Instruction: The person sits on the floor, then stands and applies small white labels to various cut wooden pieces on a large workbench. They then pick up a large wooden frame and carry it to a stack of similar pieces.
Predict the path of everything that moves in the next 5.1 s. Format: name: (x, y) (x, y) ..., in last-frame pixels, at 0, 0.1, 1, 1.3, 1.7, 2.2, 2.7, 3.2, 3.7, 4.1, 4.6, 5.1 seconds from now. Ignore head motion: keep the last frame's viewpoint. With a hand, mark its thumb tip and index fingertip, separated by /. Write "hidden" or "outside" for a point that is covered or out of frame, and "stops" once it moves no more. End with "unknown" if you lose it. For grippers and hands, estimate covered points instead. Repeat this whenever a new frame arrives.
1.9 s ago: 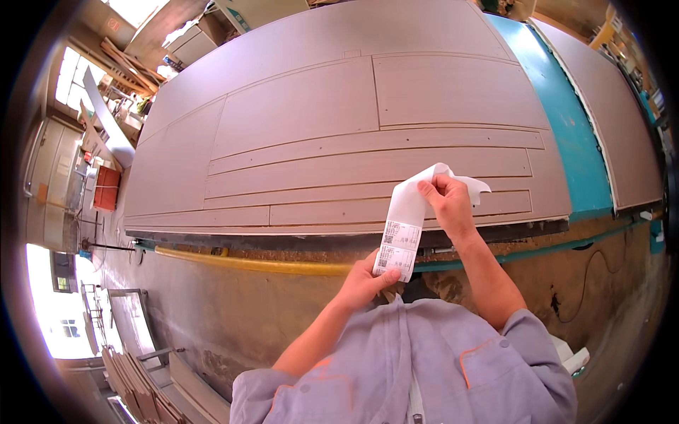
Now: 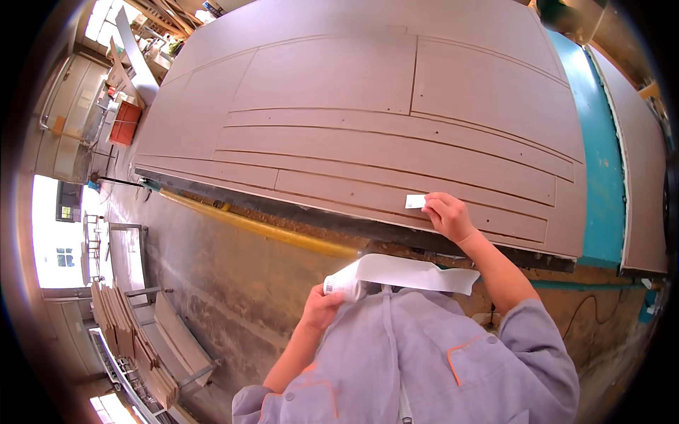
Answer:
roll of white labels: (342, 286) (341, 287) (350, 272) (346, 270) (304, 276) (251, 302) (237, 300) (236, 288) (229, 275) (218, 255) (239, 251) (249, 243)
white backing paper strip: (416, 275) (415, 275) (415, 264) (406, 263) (352, 274) (293, 282) (254, 271) (256, 265) (248, 257) hidden hidden hidden
small white label: hidden hidden hidden hidden hidden (264, 182) (244, 180) stops
left hand: (340, 295)/(345, 283) (340, 296)/(345, 283) (351, 276)/(358, 269) (349, 271)/(354, 266) (312, 279)/(318, 272) (250, 303)/(255, 300) (236, 302)/(242, 301) (236, 289)/(241, 288) (227, 275)/(235, 273) (220, 253)/(233, 253) (245, 257)/(252, 259) (252, 245)/(257, 253)
right hand: (427, 204)/(431, 202) (427, 209)/(431, 207) (408, 239)/(413, 203) (401, 240)/(397, 217) (319, 284)/(309, 275) (274, 177)/(276, 178) (248, 169)/(248, 169) (255, 176)/(255, 176) (253, 202)/(247, 176) (226, 255)/(217, 245) (246, 252)/(242, 243) (259, 245)/(260, 240)

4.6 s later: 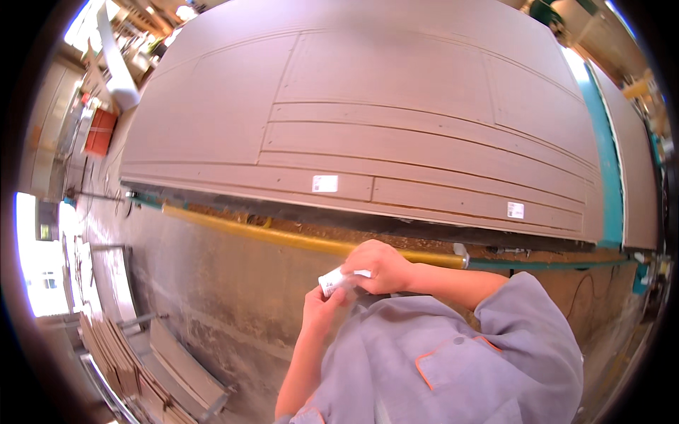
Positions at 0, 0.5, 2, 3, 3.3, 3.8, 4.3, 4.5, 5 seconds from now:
roll of white labels: (334, 282) (350, 269) (329, 244) (224, 262) (271, 264) (260, 262) (272, 235) (277, 219) (274, 205)
white backing paper strip: hidden hidden (375, 247) (251, 222) (328, 232) (345, 231) (356, 219) (360, 208) (336, 170)
small white label: hidden hidden hidden hidden (304, 211) (369, 112) (379, 118) stops
left hand: (339, 287)/(343, 287) (350, 272)/(353, 279) (323, 242)/(335, 240) (237, 274)/(237, 257) (273, 273)/(275, 267) (257, 262)/(266, 258) (269, 233)/(278, 231) (276, 220)/(283, 218) (270, 195)/(284, 200)
right hand: (355, 282)/(348, 272) (371, 270)/(368, 263) (370, 232)/(367, 216) (237, 268)/(232, 267) (312, 208)/(315, 212) (383, 113)/(384, 113) (393, 123)/(392, 120) (391, 144)/(384, 120) (372, 144)/(368, 125)

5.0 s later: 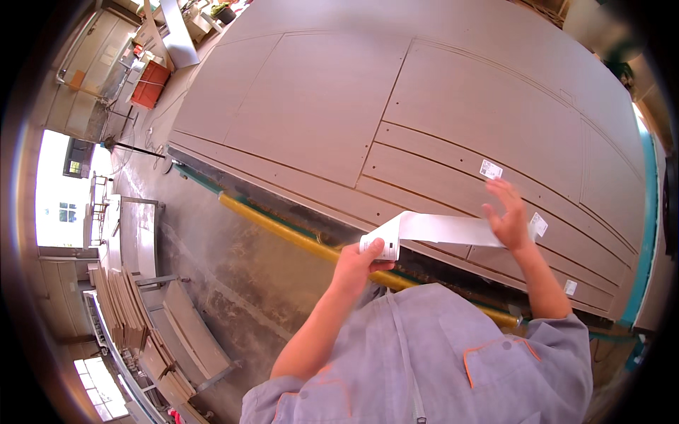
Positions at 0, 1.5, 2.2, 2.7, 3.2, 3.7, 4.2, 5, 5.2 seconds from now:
roll of white labels: (379, 248) (500, 250) (525, 233) (512, 245) (487, 272) (461, 271) (363, 283) (222, 249) (209, 223)
white backing paper strip: (453, 230) (560, 268) (581, 252) (564, 227) (526, 280) (556, 264) (420, 274) (277, 244) (247, 213)
small white label: hidden hidden hidden (536, 197) (544, 164) (548, 139) stops
small white label: hidden hidden hidden hidden hidden hidden (355, 258) (341, 125) (341, 125)
left hand: (379, 239)/(388, 243) (505, 248)/(499, 250) (519, 224)/(514, 235) (517, 255)/(511, 251) (488, 271)/(486, 268) (453, 264)/(460, 261) (366, 291)/(367, 282) (220, 248)/(228, 244) (204, 220)/(215, 219)
right hand: (488, 208)/(490, 188) (603, 181)/(605, 180) (549, 248)/(555, 232) (543, 191)/(541, 192) (534, 153)/(542, 132) (494, 272)/(493, 256) (369, 236)/(369, 235) (334, 162)/(335, 141) (255, 171)/(250, 159)

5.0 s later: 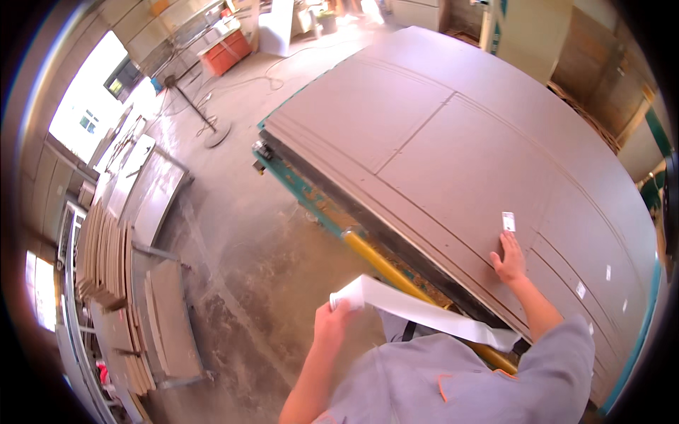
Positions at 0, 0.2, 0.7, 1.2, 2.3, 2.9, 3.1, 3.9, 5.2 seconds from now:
roll of white labels: (346, 300) (328, 252) (275, 187) (243, 164) (337, 121) (394, 105) (398, 99) (381, 121) (275, 223)
white backing paper strip: (437, 318) (411, 274) (336, 231) (299, 224) (432, 193) (458, 165) (453, 170) (446, 143) (331, 296)
small white label: hidden hidden hidden hidden hidden (442, 98) (500, 91) (492, 94) (492, 94)
left hand: (346, 299)/(352, 296) (331, 255)/(341, 258) (297, 209)/(303, 213) (262, 189)/(269, 192) (345, 156)/(349, 164) (387, 148)/(387, 144) (386, 152)/(386, 147) (381, 146)/(381, 147) (298, 225)/(295, 237)
right hand: (494, 252)/(500, 233) (438, 234)/(438, 218) (303, 195)/(302, 193) (385, 132)/(389, 128) (348, 153)/(352, 143) (453, 104)/(453, 106) (502, 97)/(503, 99) (450, 124)/(456, 122) (294, 259)/(294, 263)

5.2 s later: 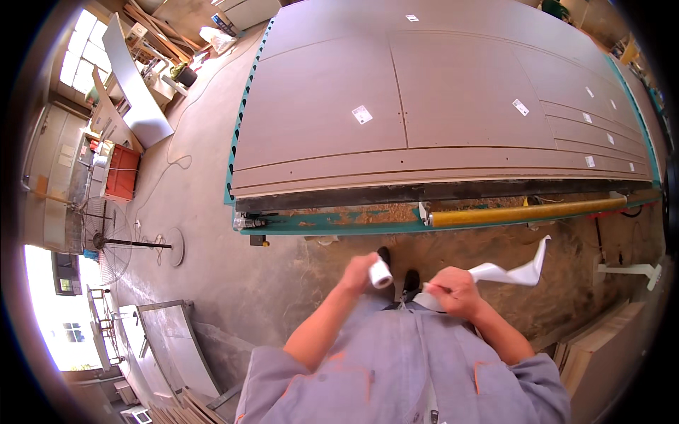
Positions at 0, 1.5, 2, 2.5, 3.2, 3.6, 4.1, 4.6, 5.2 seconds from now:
roll of white labels: (380, 275) (230, 234) stops
white backing paper strip: (499, 273) (181, 303) (142, 189) (146, 148) (164, 82) (176, 52) hidden hidden (183, 31)
left hand: (378, 257)/(383, 268) (156, 325)/(156, 324) (143, 207)/(149, 201) (146, 143)/(149, 138) (161, 81)/(162, 78) (172, 49)/(172, 47) (169, 36)/(174, 35) (179, 31)/(180, 33) (184, 30)/(184, 31)
right hand: (434, 283)/(435, 286) (198, 279)/(200, 280) (133, 181)/(134, 182) (144, 145)/(146, 142) (164, 81)/(168, 81) (179, 52)/(180, 53) (171, 34)/(172, 35) (197, 27)/(197, 30) (216, 22)/(215, 24)

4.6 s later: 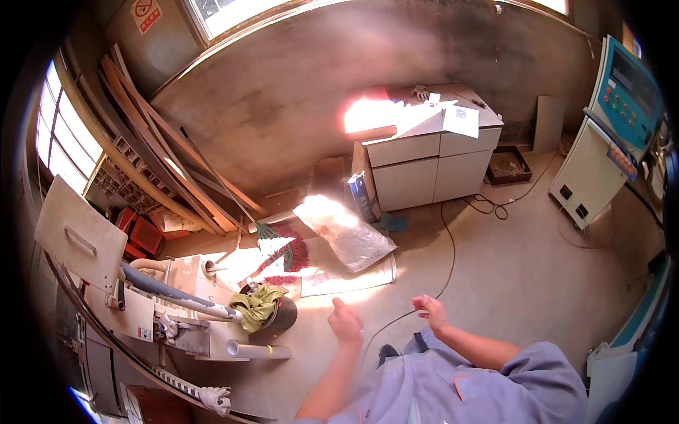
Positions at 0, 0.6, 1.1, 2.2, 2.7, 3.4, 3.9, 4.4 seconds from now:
white backing paper strip: hidden (267, 223) (277, 196) hidden hidden hidden hidden hidden
left hand: (333, 302)/(348, 317) (274, 220)/(268, 220) (283, 193)/(280, 195) (363, 271)/(360, 268) (450, 317)/(451, 314) (531, 402)/(531, 397) outside unknown
right hand: (426, 298)/(414, 302) (413, 234)/(410, 241) (411, 267)/(407, 271) (404, 397)/(401, 395) (392, 418)/(388, 416) outside unknown

